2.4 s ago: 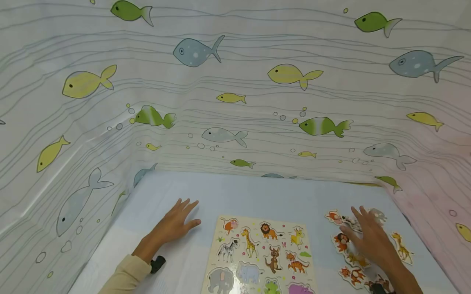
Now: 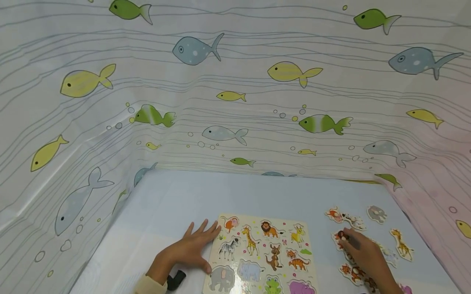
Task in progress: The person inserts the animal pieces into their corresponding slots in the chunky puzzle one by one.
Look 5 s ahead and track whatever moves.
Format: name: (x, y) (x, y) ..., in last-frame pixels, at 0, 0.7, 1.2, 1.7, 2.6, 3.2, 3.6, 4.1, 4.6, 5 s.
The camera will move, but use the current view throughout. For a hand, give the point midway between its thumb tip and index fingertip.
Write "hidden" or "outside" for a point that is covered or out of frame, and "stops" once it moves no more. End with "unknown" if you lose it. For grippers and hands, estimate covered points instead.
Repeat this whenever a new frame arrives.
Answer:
lion puzzle piece: (342, 240) (342, 240) (342, 240) (341, 239) (342, 239) (343, 234) (341, 231) (337, 226) (329, 223) (319, 220)
right hand: (337, 236) (338, 241) (337, 239) (337, 239) (338, 237) (340, 231) (338, 230) (335, 226) (326, 224) (316, 221)

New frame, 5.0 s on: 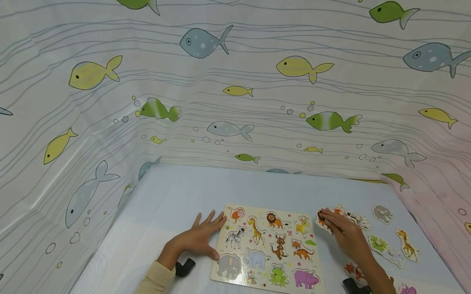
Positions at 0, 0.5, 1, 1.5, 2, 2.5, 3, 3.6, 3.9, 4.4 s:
lion puzzle piece: (325, 219) (310, 215) (295, 212) (286, 213) (278, 214) (275, 217) stops
right hand: (321, 220) (306, 215) (292, 213) (282, 215) (274, 215) (270, 216) (268, 219) stops

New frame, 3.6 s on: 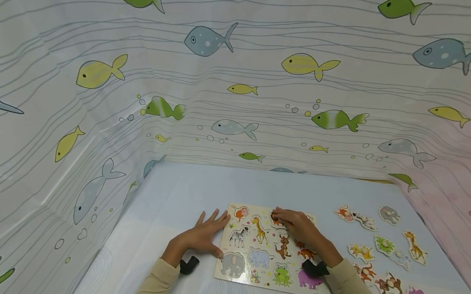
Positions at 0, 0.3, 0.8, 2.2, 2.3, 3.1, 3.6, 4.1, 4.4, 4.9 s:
right hand: (273, 220) (272, 220) (272, 220) (290, 203) (296, 202) (344, 202) (346, 206) (343, 209) stops

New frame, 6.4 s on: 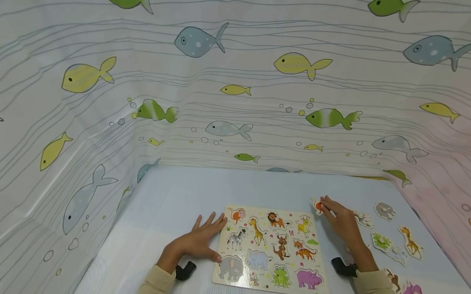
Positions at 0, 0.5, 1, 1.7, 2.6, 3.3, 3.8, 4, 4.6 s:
orange monkey puzzle piece: (319, 207) (302, 206) (289, 202) (270, 201) (242, 208) (235, 213) stops
right hand: (319, 205) (302, 204) (288, 202) (267, 201) (239, 207) (232, 210) (232, 212) stops

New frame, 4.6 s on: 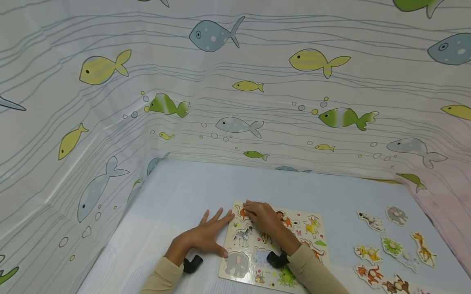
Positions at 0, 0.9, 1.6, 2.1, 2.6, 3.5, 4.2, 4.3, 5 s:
right hand: (239, 211) (239, 211) (239, 211) (246, 204) (301, 201) (393, 202) (398, 208) (397, 209) (391, 209)

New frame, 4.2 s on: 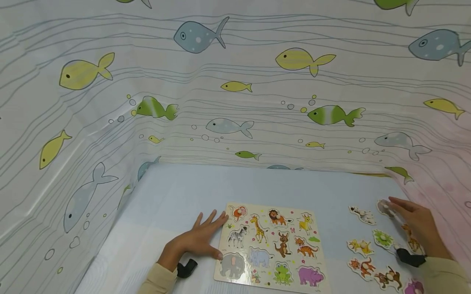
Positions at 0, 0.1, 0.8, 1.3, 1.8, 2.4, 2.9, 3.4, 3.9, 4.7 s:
gray elephant puzzle piece: (386, 207) (386, 207) (384, 207) (383, 206) (384, 207) (382, 207) (375, 205) (365, 203) (340, 212) (299, 224)
right hand: (387, 202) (387, 203) (381, 203) (381, 204) (382, 204) (383, 203) (374, 201) (364, 202) (338, 210) (298, 221)

